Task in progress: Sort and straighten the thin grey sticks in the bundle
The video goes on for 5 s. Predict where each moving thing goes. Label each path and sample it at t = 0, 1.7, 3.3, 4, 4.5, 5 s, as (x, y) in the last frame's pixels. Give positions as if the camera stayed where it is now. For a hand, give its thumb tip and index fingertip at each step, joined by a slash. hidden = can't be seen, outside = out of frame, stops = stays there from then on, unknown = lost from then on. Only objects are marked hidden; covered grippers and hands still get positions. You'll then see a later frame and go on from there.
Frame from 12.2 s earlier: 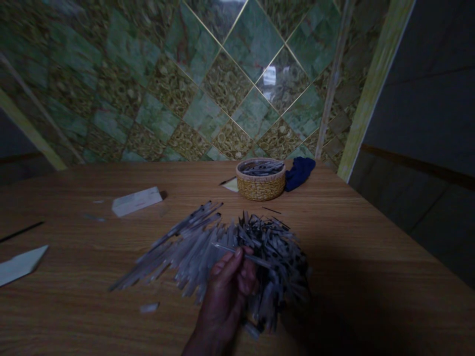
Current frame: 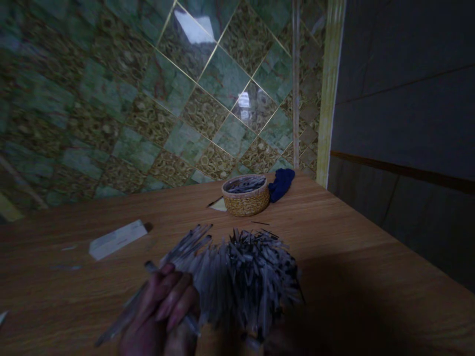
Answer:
thin translucent grey stick: (172, 298) hidden hidden hidden (277, 286) (269, 275)

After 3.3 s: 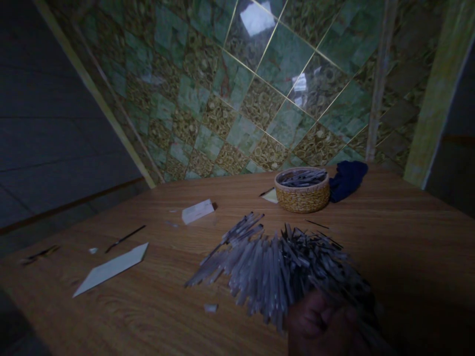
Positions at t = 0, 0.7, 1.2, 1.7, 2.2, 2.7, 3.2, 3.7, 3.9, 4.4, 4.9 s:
thin translucent grey stick: hidden hidden (347, 305) (337, 290) (320, 283) (264, 262) (333, 304) (318, 299) (337, 309) (289, 285) (282, 285)

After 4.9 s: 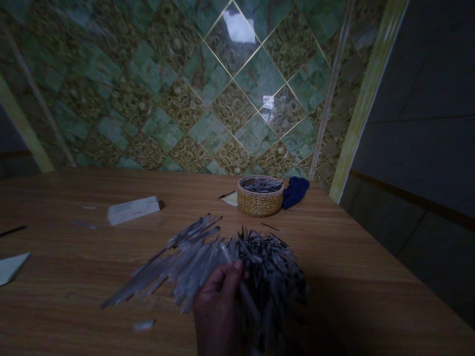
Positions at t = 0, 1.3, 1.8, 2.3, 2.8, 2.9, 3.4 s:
thin translucent grey stick: (240, 282) (252, 281) (256, 279) (259, 282) (255, 280) (254, 280) (272, 292)
left hand: (245, 264)/(244, 275) (257, 264)/(252, 272) (263, 263)/(256, 271) (263, 264)/(258, 273) (261, 265)/(256, 273) (261, 263)/(256, 273) (282, 275)/(279, 287)

